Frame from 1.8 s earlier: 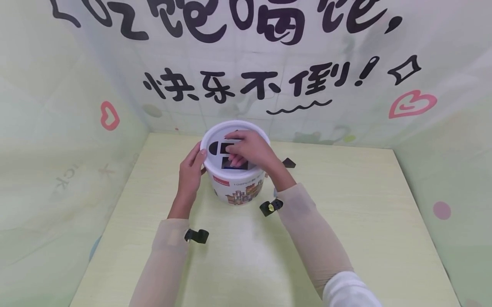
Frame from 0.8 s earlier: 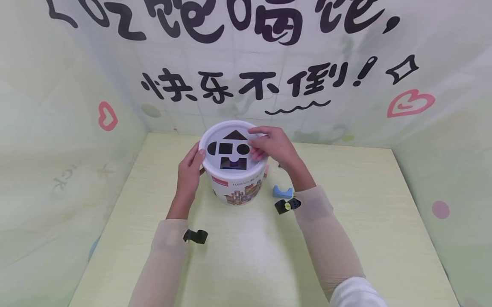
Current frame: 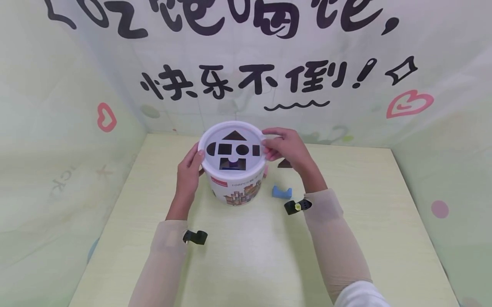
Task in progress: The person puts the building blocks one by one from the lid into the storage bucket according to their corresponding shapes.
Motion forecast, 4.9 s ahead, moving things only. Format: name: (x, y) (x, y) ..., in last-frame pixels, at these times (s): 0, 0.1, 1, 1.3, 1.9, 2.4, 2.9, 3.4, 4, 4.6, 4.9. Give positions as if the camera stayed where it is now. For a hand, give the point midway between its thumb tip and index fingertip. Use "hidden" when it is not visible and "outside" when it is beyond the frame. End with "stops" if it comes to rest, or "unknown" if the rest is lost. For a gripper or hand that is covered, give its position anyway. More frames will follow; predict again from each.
pink semicircle block: (266, 172) (266, 172) (266, 172) (266, 172) (266, 172) hidden hidden (265, 168) (266, 167) (272, 158) (273, 153)
right hand: (254, 137) (256, 138) (260, 146) (260, 150) (257, 159) (255, 163) (255, 165) (255, 167) (255, 167) (262, 158) (263, 153)

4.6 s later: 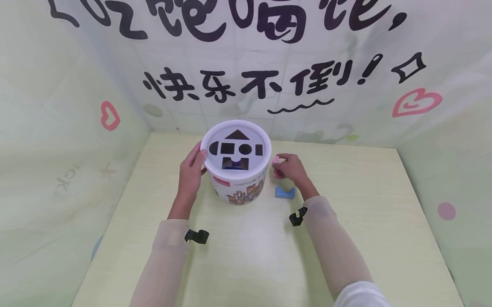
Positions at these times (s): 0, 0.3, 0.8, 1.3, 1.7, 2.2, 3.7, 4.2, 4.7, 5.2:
pink semicircle block: (276, 159) (277, 155) (278, 147) (279, 142) (277, 138) (277, 136) (248, 136) (238, 138) (228, 140) (220, 142)
right hand: (266, 161) (268, 156) (268, 148) (269, 144) (268, 140) (267, 137) (239, 138) (229, 141) (218, 144) (210, 145)

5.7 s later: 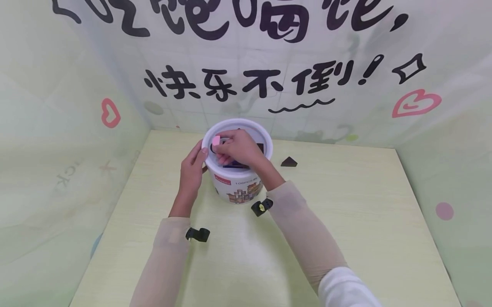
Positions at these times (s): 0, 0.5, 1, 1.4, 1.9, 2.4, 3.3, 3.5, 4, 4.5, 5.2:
right hand: (206, 144) (205, 144) (206, 144) (208, 143) (209, 142) (216, 141) (234, 139) (238, 140) (245, 139) (253, 138) (271, 140)

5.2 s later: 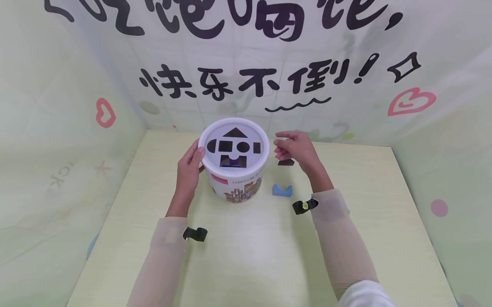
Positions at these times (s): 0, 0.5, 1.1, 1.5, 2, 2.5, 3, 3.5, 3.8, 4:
right hand: (267, 139) (271, 145) (275, 151) (279, 155) (280, 158) (280, 161) (279, 162) (280, 161) stops

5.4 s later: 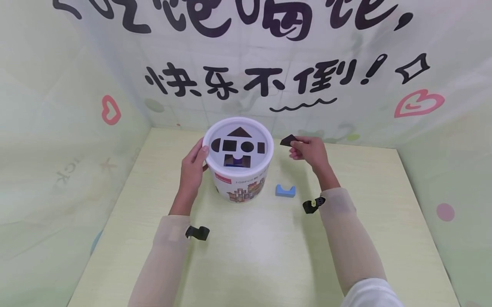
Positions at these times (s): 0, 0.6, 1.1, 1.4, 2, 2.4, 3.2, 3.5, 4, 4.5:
dark brown triangle block: (289, 141) (288, 132) (284, 127) (280, 126) (270, 127) (263, 126) (252, 127) (249, 128) (243, 128) (241, 129)
right hand: (285, 140) (282, 131) (279, 126) (276, 126) (265, 126) (258, 127) (246, 127) (243, 127) (237, 129) (235, 129)

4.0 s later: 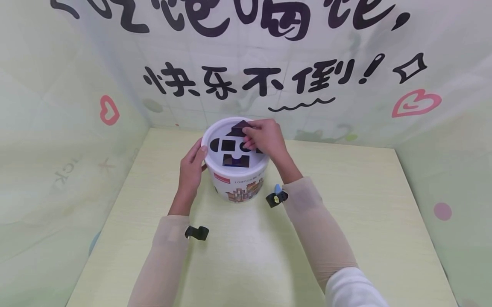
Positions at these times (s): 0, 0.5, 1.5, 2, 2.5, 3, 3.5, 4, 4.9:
right hand: (236, 128) (234, 129) (236, 129) (241, 128) (249, 128) (256, 130) (267, 136) (276, 144) (284, 165)

